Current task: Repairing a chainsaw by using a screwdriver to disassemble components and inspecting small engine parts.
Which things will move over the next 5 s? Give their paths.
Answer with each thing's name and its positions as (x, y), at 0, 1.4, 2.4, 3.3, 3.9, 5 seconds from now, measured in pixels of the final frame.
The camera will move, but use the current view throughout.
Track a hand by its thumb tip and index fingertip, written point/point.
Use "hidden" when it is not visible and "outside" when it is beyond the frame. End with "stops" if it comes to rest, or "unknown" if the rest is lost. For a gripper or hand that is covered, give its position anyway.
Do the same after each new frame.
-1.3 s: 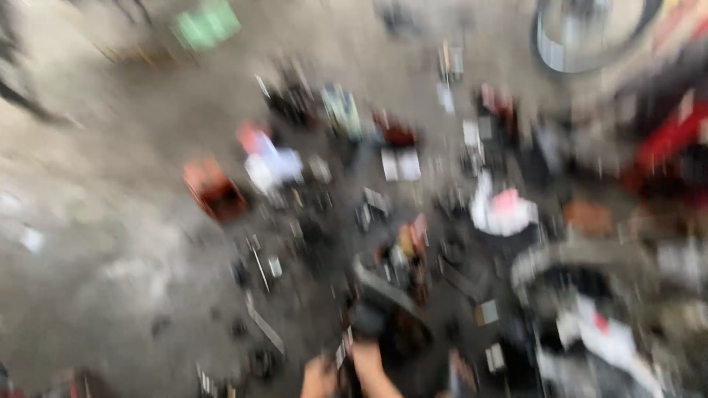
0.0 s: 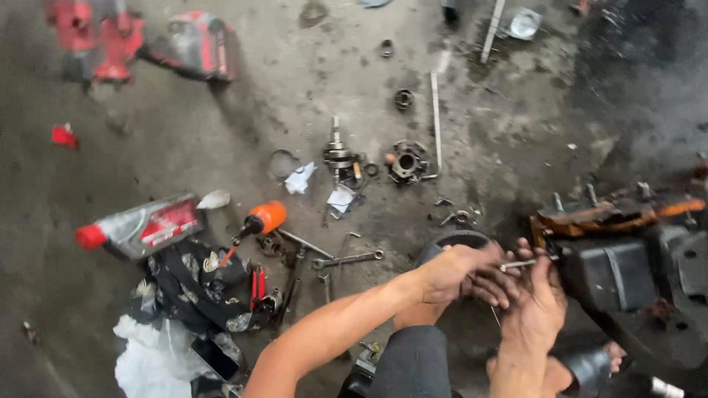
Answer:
thin metal hex key: (520, 264) (526, 262) (507, 243) (525, 242) hidden (551, 260)
left hand: (496, 253)/(512, 273) (495, 250)/(497, 270) (460, 235)/(477, 229) (491, 257)/(508, 251) (533, 257)/(545, 240) (530, 268)/(542, 260)
right hand: (546, 264)/(538, 253) (541, 265)/(531, 252) (550, 261)/(545, 251) (532, 249)/(521, 237) (560, 238)/(550, 236) (571, 261)/(564, 250)

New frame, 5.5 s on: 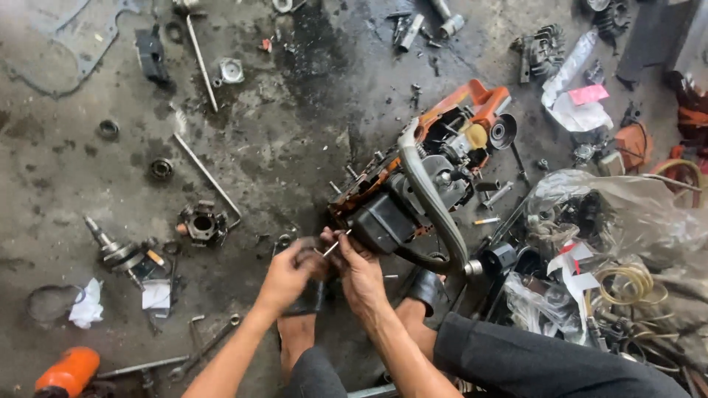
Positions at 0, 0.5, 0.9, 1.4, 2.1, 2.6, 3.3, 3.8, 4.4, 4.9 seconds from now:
orange chainsaw body: (423, 179) (423, 179) (423, 179) (423, 179) (423, 179) (423, 179) (427, 197) (441, 184) (439, 187) (432, 191)
thin metal hex key: (334, 245) (330, 246) (328, 250) (329, 253) (331, 234) (332, 219) (321, 258) (306, 249) (309, 231) (305, 204)
metal socket wrench: outside outside outside outside outside outside (324, 304) (291, 286) (314, 287) (298, 251)
left hand: (325, 257)/(325, 249) (324, 262)/(332, 265) (325, 260)/(328, 256) (316, 263)/(313, 257) (321, 243)/(317, 248) outside (300, 298)/(290, 280) (295, 260)/(290, 268) (295, 245)/(297, 258) (288, 205)/(289, 223)
right hand: (343, 236)/(337, 232) (340, 236)/(334, 233) (340, 239)/(334, 236) (347, 239)/(335, 237) (342, 222)/(333, 220) (339, 208)/(335, 206) (338, 242)/(326, 248) (366, 283)/(356, 287) (399, 192)/(422, 151) (409, 182)/(437, 147)

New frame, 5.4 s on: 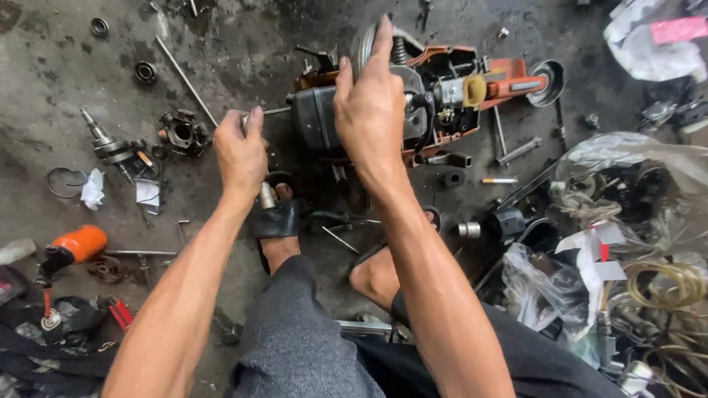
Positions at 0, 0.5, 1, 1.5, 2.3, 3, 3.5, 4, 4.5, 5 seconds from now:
thin metal hex key: (275, 111) (278, 104) (268, 109) (281, 116) (270, 154) (303, 146) (304, 143) (300, 150) (309, 144) (304, 135)
metal socket wrench: (260, 171) (270, 158) (269, 160) (255, 179) (216, 217) (260, 200) (278, 185) (274, 167) (241, 99) (257, 152)
left hand: (257, 113)/(256, 128) (266, 109)/(262, 119) (259, 113)/(254, 106) (264, 116)/(271, 123) (230, 158)/(241, 172) (285, 140)/(287, 156) (288, 131)/(283, 161) (289, 158)/(288, 148) (271, 134)/(301, 119) (279, 144)/(283, 143)
right hand: (350, 66)/(392, 20) (351, 55)/(360, 53) (350, 59)/(353, 63) (346, 74)/(383, 34) (341, 62)/(371, 17) (363, 59)/(399, 10) (359, 57)/(394, 17) (360, 59)/(401, 13) (366, 60)/(402, 16) (357, 51)/(374, 56)

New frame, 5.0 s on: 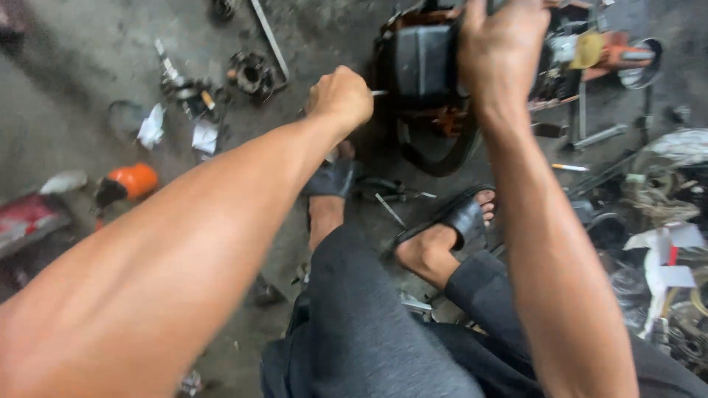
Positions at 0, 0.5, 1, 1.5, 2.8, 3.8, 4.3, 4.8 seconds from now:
orange chainsaw body: (509, 61) (497, 68) (498, 76) (503, 68) (501, 68) stops
thin metal hex key: (378, 93) (372, 106) (373, 106) (375, 103) (364, 105) stops
metal socket wrench: (340, 104) (349, 153) (349, 161) (345, 115) (343, 146) (347, 143) (332, 131) (335, 125)
left hand: (352, 99)/(353, 100) (350, 96)/(363, 113) (355, 101)/(361, 118) (357, 95)/(356, 110) (337, 116)/(349, 124) (347, 105)/(353, 113) (344, 91)/(349, 104) (349, 103)/(350, 105)
right hand: outside/(492, 2) (473, 2)/outside (473, 11)/outside (484, 2)/outside (481, 8)/outside (473, 12)/outside (473, 8)/outside (475, 5)/outside

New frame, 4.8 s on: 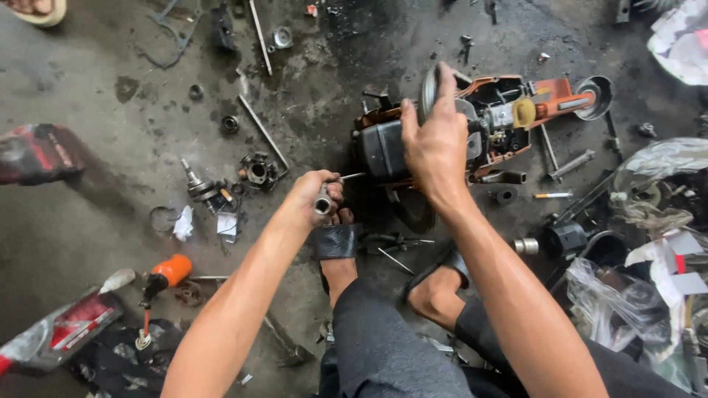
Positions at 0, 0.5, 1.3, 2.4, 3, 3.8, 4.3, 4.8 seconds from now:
orange chainsaw body: (456, 130) (457, 137) (460, 132) (458, 137) (462, 134) (456, 153) (458, 140) (448, 130)
thin metal hex key: (352, 176) (353, 177) (353, 176) (355, 177) (353, 180) (344, 191) hidden hidden
metal socket wrench: (324, 197) (333, 225) (329, 208) (331, 228) (333, 233) (296, 222) (292, 208) (295, 169)
left hand: (334, 177)/(335, 179) (337, 175)/(342, 188) (335, 173)/(345, 183) (341, 179)/(340, 196) (336, 179)/(340, 197) (324, 188)/(306, 209) (317, 177)/(324, 187) (313, 164)/(319, 167)
right hand: (410, 107)/(447, 61) (408, 105)/(451, 59) (402, 95)/(446, 46) (415, 109)/(463, 64) (410, 109)/(453, 66) (357, 203)/(345, 201) (354, 192)/(348, 188) (342, 184)/(337, 181)

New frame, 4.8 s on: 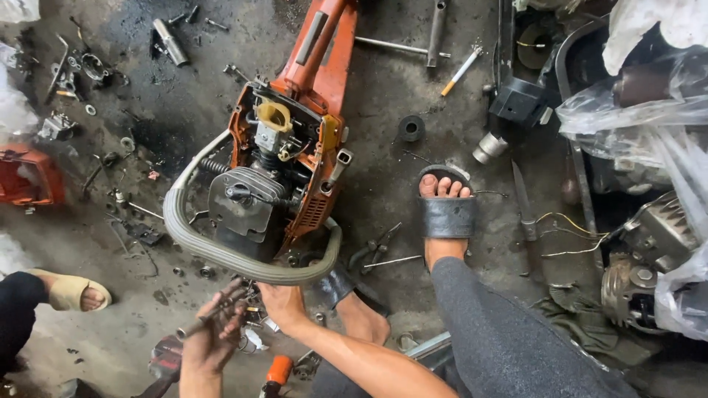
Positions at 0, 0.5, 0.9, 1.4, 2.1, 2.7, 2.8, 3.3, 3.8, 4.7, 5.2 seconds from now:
orange chainsaw body: (271, 166) (270, 168) (273, 162) (275, 163) (284, 180) (284, 180) (284, 180) (284, 180) (290, 182) (304, 171) (296, 183)
thin metal hex key: hidden hidden hidden hidden (266, 289) (262, 298) (262, 300) (268, 285) (281, 280) (280, 282) (275, 299)
metal socket wrench: (212, 312) (206, 281) (220, 270) (210, 277) (226, 291) (226, 314) (228, 315) (239, 295) (253, 293) (224, 301) (244, 314)
left hand: (221, 295)/(238, 282) (182, 277)/(223, 274) (222, 269)/(234, 272) (221, 272)/(223, 284) (244, 289)/(237, 281) (205, 315)/(209, 316) (222, 314)/(214, 321) (233, 296)/(242, 297) (249, 291)/(254, 291) (258, 303)/(247, 298) (258, 308)/(248, 340)
right hand: (259, 279)/(262, 274) (262, 276)/(268, 273) (259, 279)/(269, 271) (253, 277)/(276, 252) (264, 279)/(268, 279) (274, 280)/(276, 284) (276, 282)/(278, 286) (257, 322)/(268, 313) (214, 269)/(176, 241) (220, 261)/(190, 236) (218, 275)/(185, 246)

